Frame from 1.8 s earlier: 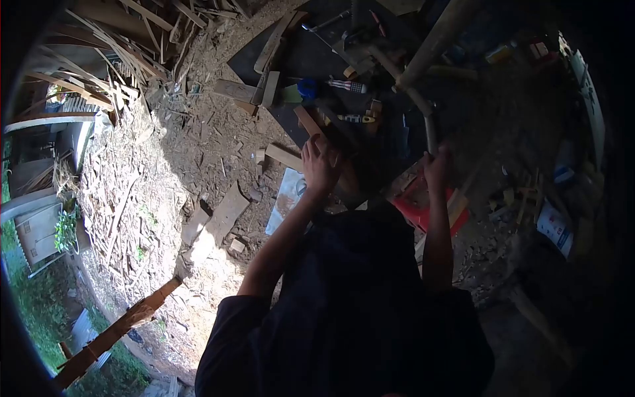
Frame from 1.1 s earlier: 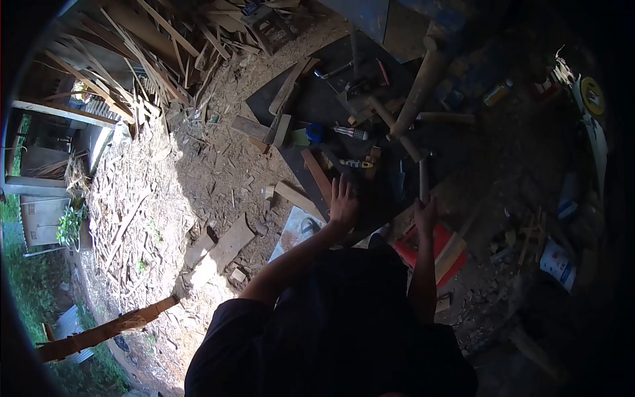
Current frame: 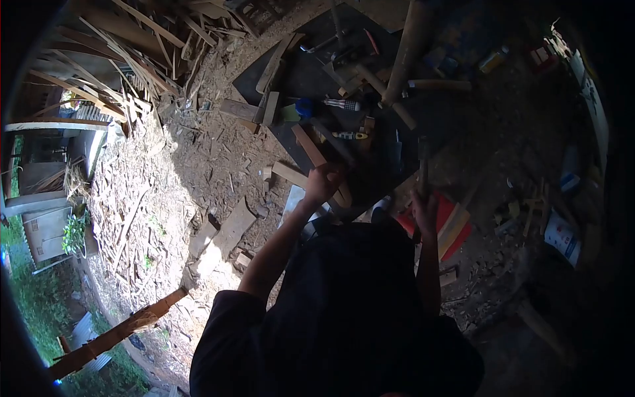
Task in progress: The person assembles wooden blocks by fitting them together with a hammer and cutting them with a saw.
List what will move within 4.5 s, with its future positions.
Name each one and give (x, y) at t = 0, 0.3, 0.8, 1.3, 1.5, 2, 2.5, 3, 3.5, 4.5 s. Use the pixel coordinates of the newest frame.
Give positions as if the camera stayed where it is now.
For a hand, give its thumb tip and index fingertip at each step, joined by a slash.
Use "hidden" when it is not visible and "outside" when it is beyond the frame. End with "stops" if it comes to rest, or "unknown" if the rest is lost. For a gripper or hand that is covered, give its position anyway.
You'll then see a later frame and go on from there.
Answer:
claw hammer: (423, 169) (414, 170) (411, 171) (404, 173) (400, 174) (372, 182) (364, 182) (364, 180) (365, 185) (374, 186)
left hand: (341, 174)/(343, 168) (343, 171)/(347, 167) (343, 172)/(346, 168) (343, 175)/(348, 170) (344, 175)/(349, 169) (342, 175)/(345, 155) (341, 176)/(339, 150) (333, 181)/(336, 172) (333, 179)/(334, 172) (335, 179)/(337, 168)
right hand: (412, 190)/(415, 196) (406, 193)/(409, 195) (404, 194)/(406, 194) (400, 196)/(402, 194) (397, 202)/(399, 198) (378, 203)/(387, 197) (371, 201)/(381, 197) (371, 200)/(380, 196) (369, 204)/(376, 198) (378, 205)/(383, 201)

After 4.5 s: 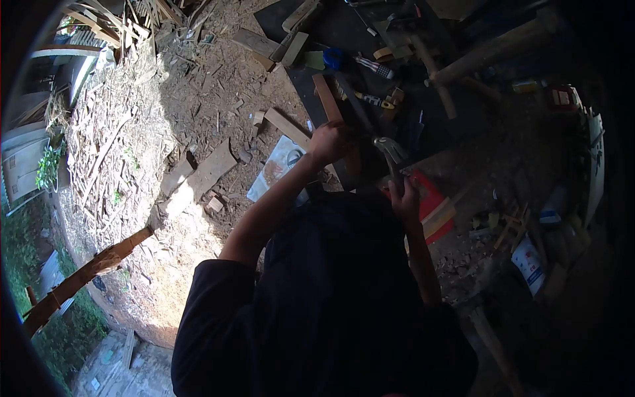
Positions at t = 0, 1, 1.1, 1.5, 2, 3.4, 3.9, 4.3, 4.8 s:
claw hammer: (392, 162) (387, 151) (388, 156) (383, 158) (383, 159) (398, 150) (405, 153) (380, 133) (377, 130)
reddish tapered wooden block with crosspiece: (336, 121) (338, 123) (337, 122) (334, 119) (335, 119) (328, 148) (344, 145) (347, 154) (346, 146)
left hand: (354, 143)/(358, 132) (360, 145)/(364, 139) (360, 146)/(363, 137) (352, 147)/(359, 132) (351, 146)/(359, 132) (342, 143)/(349, 128) (340, 148)/(345, 125) (344, 151)/(351, 130) (347, 145)/(353, 132)
right hand: (390, 181)/(395, 178) (385, 172)/(392, 172) (386, 176)/(393, 173) (384, 178)/(392, 171) (384, 176)/(394, 171) (395, 173)/(399, 172) (395, 166)/(401, 161) (382, 150)/(390, 150) (382, 145)/(390, 142)

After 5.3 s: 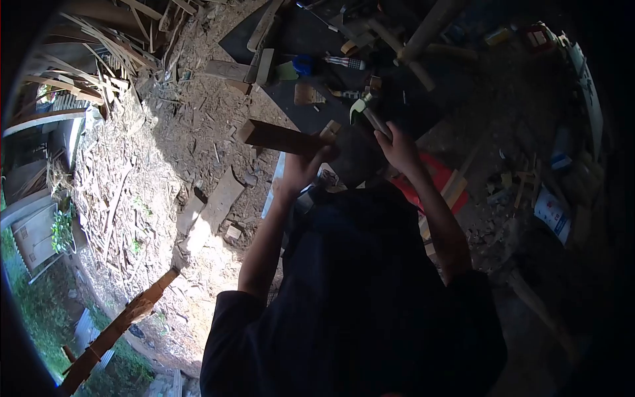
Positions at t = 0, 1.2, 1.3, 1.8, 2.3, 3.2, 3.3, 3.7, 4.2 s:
claw hammer: (371, 117) (341, 109) stops
reddish tapered wooden block with crosspiece: (290, 140) (314, 149) (324, 152) (345, 162) (352, 192) (359, 169) (361, 169) (277, 139) (325, 154)
left hand: (329, 150)/(327, 139) (331, 182)/(334, 164) (329, 184)/(332, 165) (330, 186)/(330, 151) (308, 169)/(310, 132) (322, 161)/(321, 126) (321, 160)/(321, 128) (315, 159)/(320, 142) (272, 150)/(317, 146)
right hand: (376, 131)/(384, 125) (351, 157)/(342, 147) (350, 157)/(342, 147) (350, 162)/(343, 148) (321, 136)/(325, 117) (327, 127)/(338, 121) (325, 124)/(337, 120) (339, 147)/(328, 125) (358, 127)/(345, 130)

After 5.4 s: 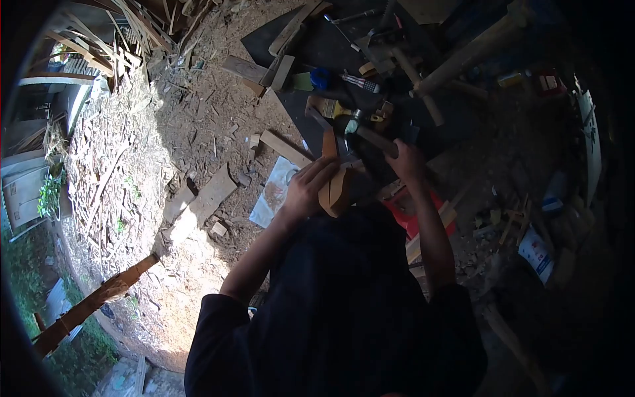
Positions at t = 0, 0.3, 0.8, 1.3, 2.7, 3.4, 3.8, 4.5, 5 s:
claw hammer: (371, 137) (390, 145) (407, 152) (403, 152) (421, 153) (382, 146) (383, 148) (397, 155) (382, 170)
reddish tapered wooden block with crosspiece: (332, 177) (322, 175) (320, 150) (324, 148) (329, 157) (346, 174) (344, 164) (345, 167) (338, 143)
left hand: (336, 187)/(336, 165) (328, 184)/(326, 153) (332, 154)/(329, 130) (338, 153)/(331, 129) (332, 164)/(329, 144) (342, 183)/(355, 156) (338, 154)/(347, 158) (330, 165)/(336, 149) (349, 151)/(341, 136)
right hand: (385, 154)/(395, 145) (390, 167)/(406, 158) (396, 167)/(405, 163) (399, 174)/(400, 159) (420, 173)/(408, 155) (370, 173)/(377, 157) (370, 171)/(372, 154) (386, 173)/(391, 167) (378, 185)/(381, 177)

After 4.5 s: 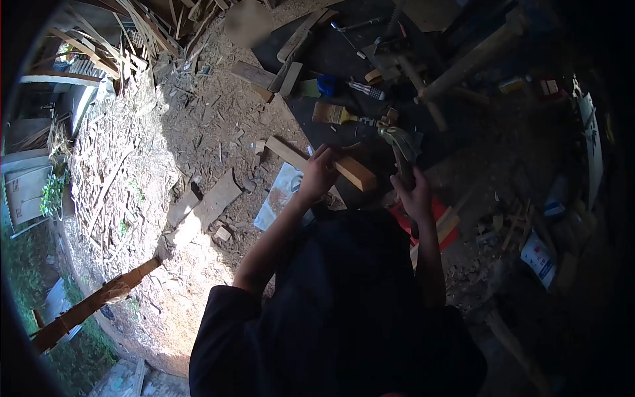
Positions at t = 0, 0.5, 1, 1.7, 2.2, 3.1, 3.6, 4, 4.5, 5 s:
claw hammer: (403, 159) (389, 172) (469, 177) (396, 147) (386, 156) (408, 145) (382, 168) (387, 166) (374, 154) (370, 154)
reddish tapered wooden block with crosspiece: (352, 171) (347, 147) (337, 146) (332, 150) (335, 148) (327, 146) (327, 160) (335, 178) (332, 170) (328, 169)
left hand: (338, 169)/(344, 153) (358, 154)/(350, 140) (349, 144)/(341, 147) (344, 142)/(341, 146) (348, 137)/(346, 145) (341, 145)/(339, 145) (345, 161)/(346, 151) stops
right hand: (392, 176)/(397, 171) (385, 188)/(388, 180) (444, 205)/(441, 174) (394, 188)/(400, 157) (391, 190)/(397, 159) (401, 172)/(406, 170) (382, 184)/(387, 181) (382, 183)/(388, 177) (372, 168)/(385, 157) (370, 166)/(380, 158)

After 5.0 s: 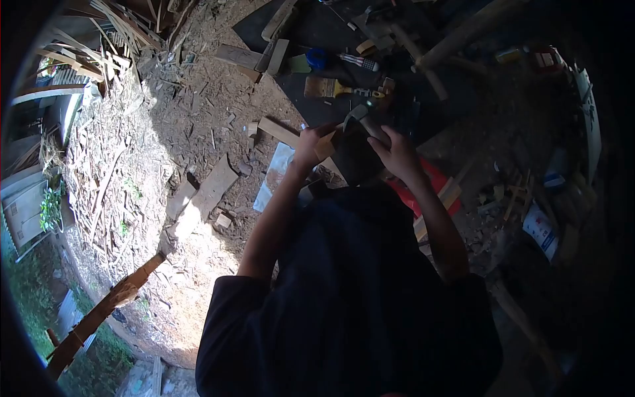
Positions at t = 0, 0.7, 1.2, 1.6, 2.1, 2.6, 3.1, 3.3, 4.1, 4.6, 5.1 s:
claw hammer: (369, 126) (394, 136) (372, 117) (369, 112) (351, 107) (341, 108) (334, 98) (332, 89) (323, 90) (327, 97) (357, 137)
reddish tapered wooden block with crosspiece: (325, 145) (333, 145) (326, 150) (333, 137) (329, 144) (340, 142) (325, 125) (321, 112) (308, 115) (315, 111) (288, 124)
left hand: (339, 139)/(341, 125) (338, 137)/(337, 131) (338, 138)/(339, 128) (341, 137)/(344, 130) (343, 142)/(342, 130) (346, 141)/(344, 129) (342, 129)/(336, 125) (342, 131)/(333, 128) (344, 134)/(332, 124) (343, 130)/(332, 126) (329, 127)/(323, 130)
right hand: (371, 138)/(380, 130) (395, 151)/(403, 138) (369, 135)/(377, 135) (371, 125)/(381, 120) (364, 120)/(368, 108) (370, 128)/(365, 120) (353, 121)/(355, 116) (349, 115)/(350, 108) (341, 117)/(337, 107) (346, 119)/(341, 108) (373, 138)/(374, 132)

